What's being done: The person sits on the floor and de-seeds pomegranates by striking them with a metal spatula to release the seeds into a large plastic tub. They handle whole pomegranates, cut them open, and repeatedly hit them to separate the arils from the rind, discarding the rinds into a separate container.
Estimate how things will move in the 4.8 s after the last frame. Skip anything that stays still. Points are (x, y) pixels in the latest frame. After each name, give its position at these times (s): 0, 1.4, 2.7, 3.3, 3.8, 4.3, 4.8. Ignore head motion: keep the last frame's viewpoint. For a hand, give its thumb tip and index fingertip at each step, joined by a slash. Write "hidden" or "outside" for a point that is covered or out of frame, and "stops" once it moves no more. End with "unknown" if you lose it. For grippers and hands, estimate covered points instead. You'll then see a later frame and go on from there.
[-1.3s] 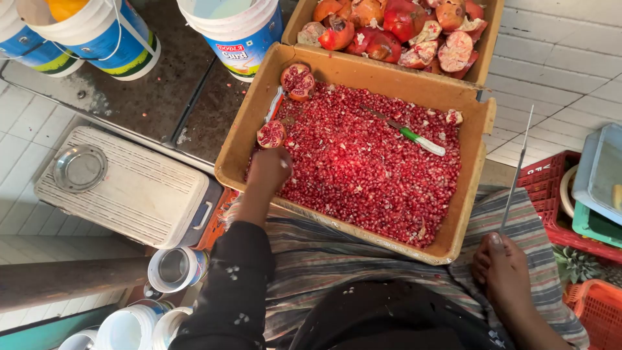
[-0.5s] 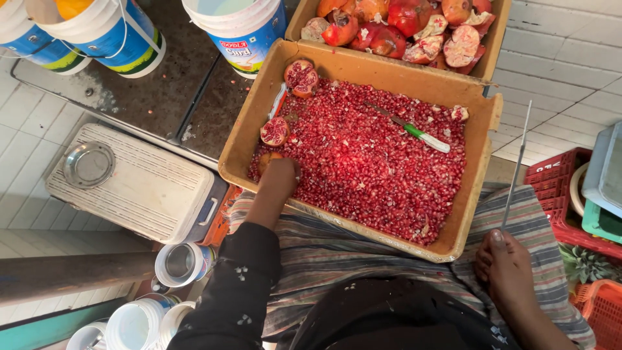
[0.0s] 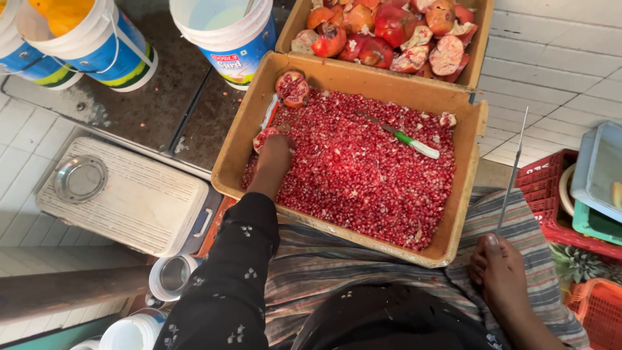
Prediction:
metal spatula: (511, 180) (518, 180) (524, 181) (526, 185) (532, 189) (522, 187) (521, 187)
left hand: (285, 150)/(294, 147) (356, 189)/(356, 184) (362, 153)/(369, 152) (363, 140)/(363, 138) (382, 17)/(376, 3) (351, 8)/outside (417, 125)/(421, 121)
right hand: (491, 234)/(482, 255) (494, 232)/(489, 252) (499, 237)/(493, 255) (501, 239)/(495, 256) (502, 241)/(493, 257) (496, 236)/(487, 253) (493, 234)/(486, 248)

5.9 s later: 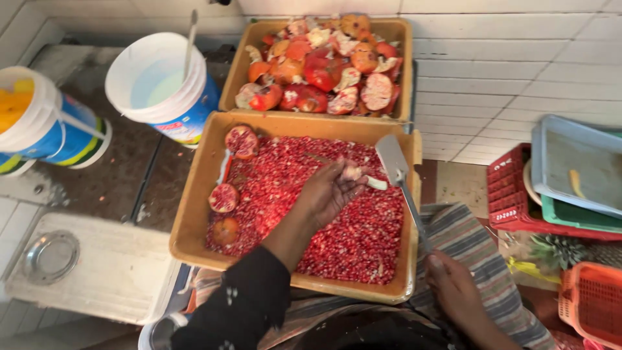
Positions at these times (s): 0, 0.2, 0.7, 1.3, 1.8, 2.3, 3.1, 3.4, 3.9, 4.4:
metal spatula: (408, 202) (511, 220) (356, 219) (350, 235) (421, 217) (452, 207) (466, 211) stops
small pale pomegranate chunk: (352, 173) (321, 177) hidden hidden (278, 230) hidden hidden hidden hidden hidden
left hand: (339, 161)/(352, 167) (308, 174)/(325, 171) (287, 192)/(303, 187) (276, 204)/(293, 195) (269, 211)/(280, 209) (393, 258)/(390, 251) (340, 156)/(334, 147) (335, 149)/(334, 150) (340, 178)/(336, 173) (348, 153)/(344, 156)
right hand: (432, 260)/(428, 277) (457, 280)/(444, 287) (401, 264)/(409, 270) (397, 274)/(406, 273) (436, 269)/(437, 290) (454, 263)/(451, 280) stops

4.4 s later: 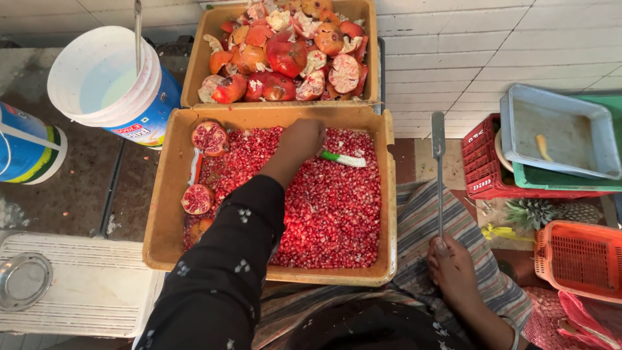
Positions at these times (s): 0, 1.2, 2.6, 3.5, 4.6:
metal spatula: (440, 185) (443, 186) (297, 184) (289, 203) (300, 170)
yellow-orange pomegranate half: (197, 199) (197, 199) (197, 199) hidden (233, 161)
left hand: (321, 138)/(317, 141) (310, 63)/(318, 58) (241, 251)/(236, 244) (202, 216)/(195, 186) (250, 179)/(229, 155)
right hand: (437, 239)/(432, 254) (438, 241)/(434, 254) (339, 208)/(353, 207) (325, 219)/(340, 208) (335, 161)/(333, 149)

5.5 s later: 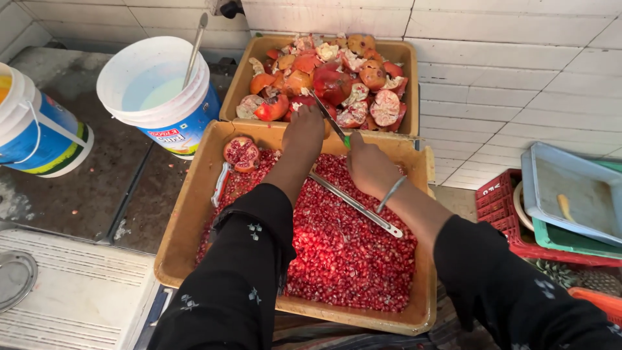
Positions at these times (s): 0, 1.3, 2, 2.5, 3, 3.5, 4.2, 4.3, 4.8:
metal spatula: (347, 198) (347, 198) (347, 198) (347, 198) (347, 198) (347, 198) (332, 186) (338, 200) (361, 252)
knife with green and white handle: (337, 129) (347, 143) (360, 166) stops
yellow-orange pomegranate half: hidden (293, 131) (272, 255) (281, 267) (288, 266) (283, 264) (280, 259) (276, 253) (266, 247)
left hand: (315, 128)/(314, 116) (306, 132)/(302, 125) (289, 257)/(267, 245) (300, 269)/(273, 254) (309, 271)/(279, 252) (304, 269)/(274, 250) (300, 264)/(274, 247) (293, 258)/(268, 243) (283, 253)/(263, 238)
right hand: (349, 155)/(357, 148) (366, 153)/(363, 145) (358, 225)/(363, 209) (370, 186)/(371, 170) (312, 169)/(309, 164) (357, 146)/(355, 144) (360, 203)/(364, 198) (371, 217)/(377, 217) (396, 295)/(405, 292)

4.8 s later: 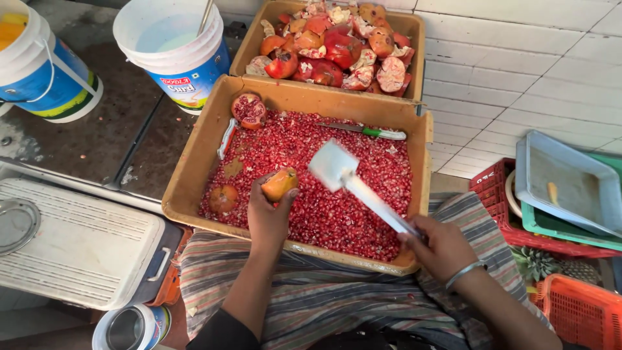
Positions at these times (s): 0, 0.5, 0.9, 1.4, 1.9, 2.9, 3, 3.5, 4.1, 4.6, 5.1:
metal spatula: (367, 195) (370, 190) (349, 140) (338, 161) (366, 139) (343, 156) (342, 159) (369, 136) (365, 130) (516, 182) (350, 185)
yellow-orange pomegranate half: (279, 184) (307, 171) (351, 194) (355, 207) (356, 192) (358, 196) (356, 196) (353, 184) (293, 171) (303, 164) (300, 177)
left hand: (295, 190)/(277, 176) (321, 177)/(301, 162) (352, 206)/(352, 184) (364, 223)/(361, 190) (364, 200)/(353, 180) (369, 216)/(367, 184) (367, 216)/(365, 189) (364, 194)/(352, 176) (265, 169)/(287, 145) (272, 154)/(295, 143) (272, 158)/(298, 141)
right hand: (398, 234)/(405, 234) (409, 230)/(413, 243) (361, 212)/(354, 176) (366, 225)/(353, 197) (367, 208)/(370, 185) (368, 222)/(359, 187) (369, 223)/(357, 192) (369, 203)/(375, 168) (401, 186)/(397, 192) (431, 227)/(420, 235) (396, 226)/(402, 229)

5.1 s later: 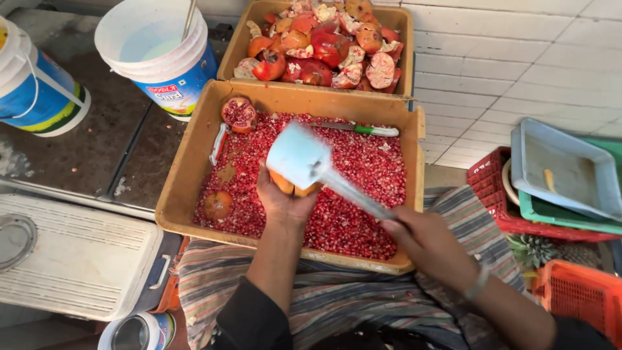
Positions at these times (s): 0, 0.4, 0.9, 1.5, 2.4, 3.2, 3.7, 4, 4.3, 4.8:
metal spatula: (340, 185) (421, 169) (337, 196) (346, 188) hidden (406, 159) (344, 191) (363, 185) (387, 178) (423, 166)
left hand: (261, 161)/(286, 143) (255, 165)/(278, 156) (249, 166)/(280, 154) (267, 168)/(287, 148) (267, 173)/(283, 153) (260, 171)/(276, 154) (267, 168)/(285, 155) (270, 172)/(287, 158) (266, 171)/(285, 160) (260, 170)/(278, 156)
right hand: (388, 225)/(394, 227) (439, 231)/(431, 237) (393, 223)/(398, 231) (408, 222)/(407, 228) (409, 230)/(401, 233) (419, 229)/(419, 238) (402, 228)/(401, 237) (418, 234)/(414, 240) (415, 231)/(410, 236) (430, 242)/(428, 248)

